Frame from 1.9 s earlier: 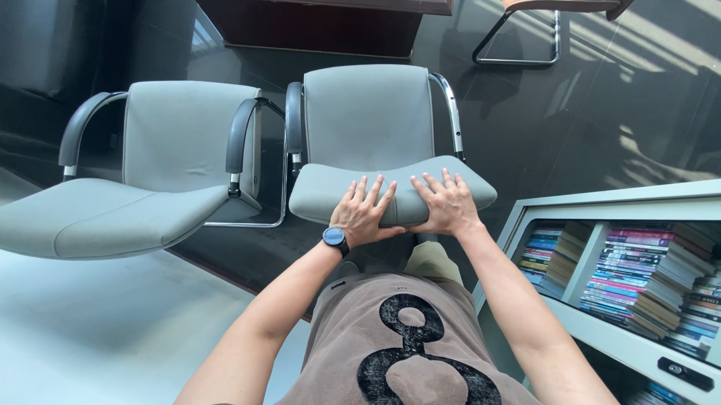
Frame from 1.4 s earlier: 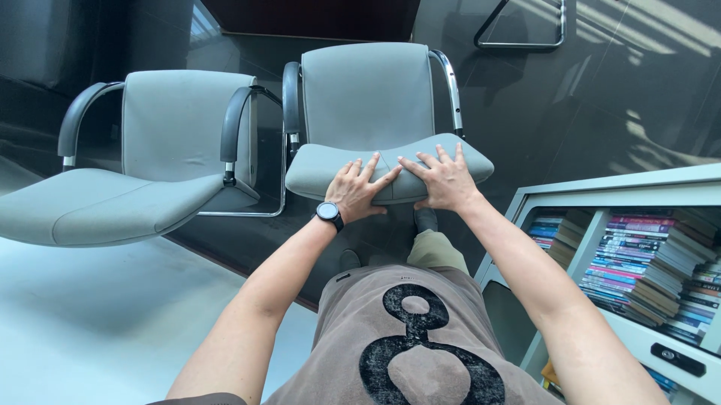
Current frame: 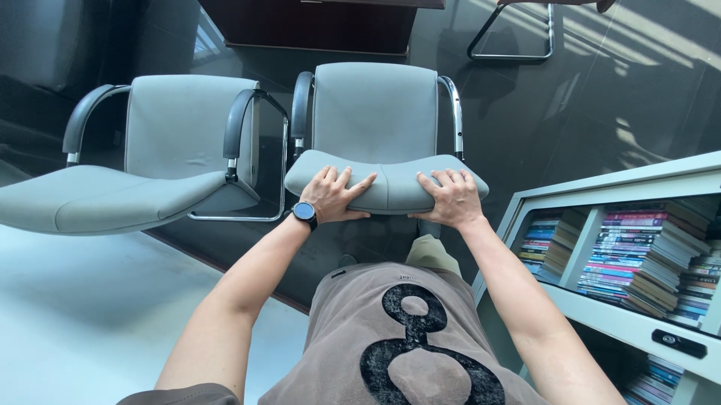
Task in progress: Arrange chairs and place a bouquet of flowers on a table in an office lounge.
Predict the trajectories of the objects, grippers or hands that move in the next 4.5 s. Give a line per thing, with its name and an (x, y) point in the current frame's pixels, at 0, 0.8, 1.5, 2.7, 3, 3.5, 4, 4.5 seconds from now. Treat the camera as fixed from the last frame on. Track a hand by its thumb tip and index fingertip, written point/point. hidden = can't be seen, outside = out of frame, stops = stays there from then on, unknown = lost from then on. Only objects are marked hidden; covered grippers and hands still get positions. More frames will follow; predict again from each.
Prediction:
grey chair with one bare chrome armrest: (380, 137) (388, 124) (388, 131) (390, 142) (390, 143) (389, 140) (390, 146) (389, 153)
left hand: (367, 217)/(376, 175) (376, 200)/(396, 154) (371, 208)/(391, 170) (386, 222)/(410, 183) (383, 225)/(408, 185) (380, 220)/(406, 182) (381, 228)/(405, 193) (380, 234)/(407, 199)
right hand: (412, 219)/(419, 176) (438, 198)/(424, 151) (443, 208)/(424, 171) (422, 223)/(410, 184) (420, 226)/(407, 184) (423, 223)/(408, 183) (423, 233)/(409, 194) (423, 241)/(409, 200)

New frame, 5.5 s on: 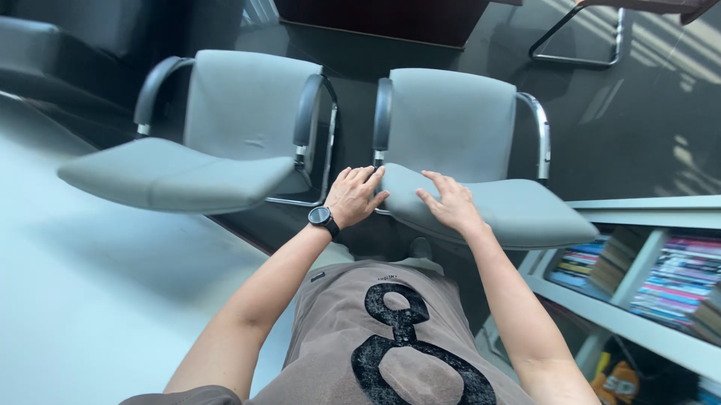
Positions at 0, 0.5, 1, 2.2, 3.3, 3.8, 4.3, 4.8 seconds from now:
grey chair with two padded armrests: (225, 137) (225, 137) (225, 137) (225, 137) (220, 116) (220, 101) (218, 101) (214, 103)
left hand: (387, 193)/(381, 167) (282, 169)/(278, 142) (251, 175)/(246, 152) (169, 193)/(165, 161) (173, 169)/(170, 128) (182, 156)/(178, 111) (173, 169)/(182, 125) (174, 173)/(181, 138)
right hand: (419, 192)/(425, 172) (357, 165)/(371, 149) (327, 156)/(338, 141) (182, 179)/(202, 159) (171, 188)/(176, 143) (201, 172)/(182, 126) (209, 168)/(187, 130) (207, 174)/(189, 141)

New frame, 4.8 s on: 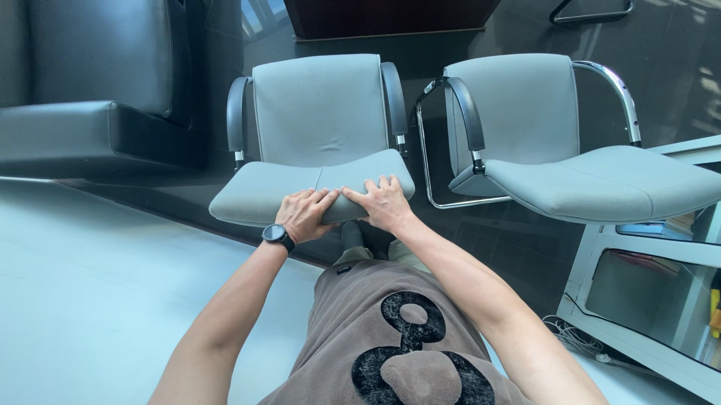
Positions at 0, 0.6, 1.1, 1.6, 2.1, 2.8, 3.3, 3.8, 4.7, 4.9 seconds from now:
left hand: (334, 224)/(337, 189) (339, 236)/(343, 197) (341, 238)/(339, 197) (343, 238)/(340, 196) (351, 233)/(348, 191) (346, 232)/(346, 194) (341, 235)/(341, 195) (383, 215)/(368, 179) (605, 236)/(602, 191) (617, 231)/(617, 186)
right hand: (362, 217)/(342, 189) (366, 230)/(349, 195) (362, 232)/(350, 194) (363, 231)/(351, 194) (369, 226)/(356, 190) (370, 224)/(355, 192) (364, 230)/(353, 192) (391, 221)/(398, 180) (629, 204)/(640, 183) (643, 197)/(654, 176)

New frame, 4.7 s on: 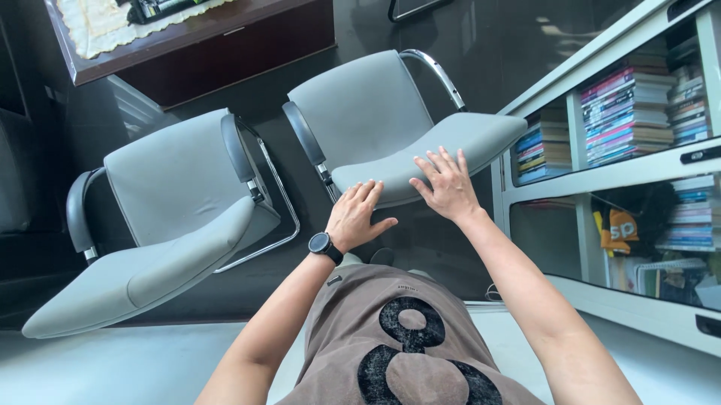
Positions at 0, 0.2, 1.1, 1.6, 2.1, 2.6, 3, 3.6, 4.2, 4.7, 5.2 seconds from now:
grey chair with one bare chrome armrest: (389, 133) (389, 133) (386, 136) (390, 137) (381, 139) (368, 140) stops
left hand: (394, 221)/(378, 180) (406, 212)/(392, 171) (471, 188)/(454, 146) (477, 184)/(455, 142) (465, 181)/(439, 155) (446, 187)/(421, 156) (434, 195)/(423, 153) (429, 197)/(421, 161) (443, 195)/(422, 152) (453, 195)/(428, 138) (456, 191)/(422, 139)
right hand: (412, 182)/(417, 159) (428, 170)/(434, 147) (515, 160)/(494, 128) (521, 156)/(498, 143) (509, 151)/(489, 142) (489, 157)/(465, 144) (484, 157)/(443, 146) (485, 159)/(441, 153) (485, 156)/(441, 148) stops

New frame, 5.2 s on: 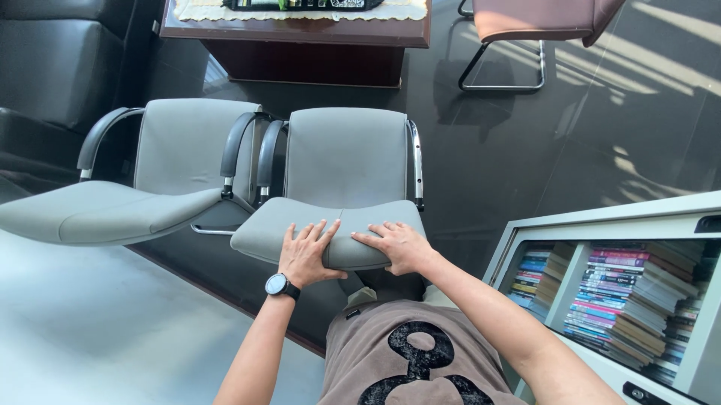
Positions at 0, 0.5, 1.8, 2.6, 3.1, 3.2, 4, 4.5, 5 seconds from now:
left hand: (345, 282)/(339, 220) (395, 225)/(377, 204) (474, 71)/(459, 50) (486, 18)/(468, 2) outside outside outside outside outside
right hand: (390, 269)/(352, 234) (415, 265)/(394, 225) (494, 81)/(485, 58) (503, 13)/outside outside outside outside outside outside

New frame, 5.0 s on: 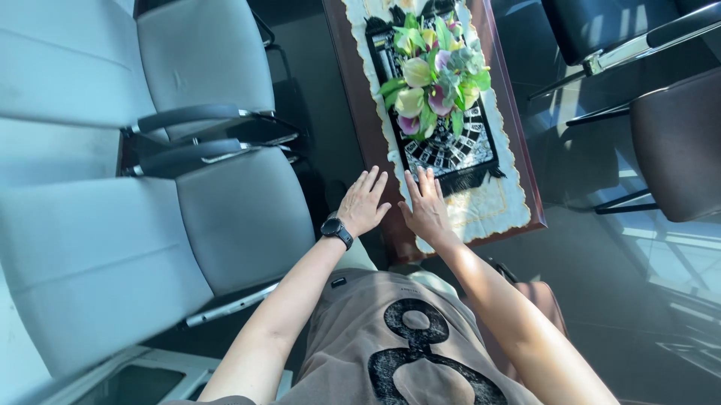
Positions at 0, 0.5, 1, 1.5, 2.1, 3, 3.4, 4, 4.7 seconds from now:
left hand: (388, 206)/(384, 172) (313, 123)/(311, 88) (275, 79)/(267, 43) outside outside outside outside outside outside
right hand: (400, 204)/(407, 171) (333, 120)/(344, 83) (305, 61)/(315, 21) outside outside outside outside outside outside

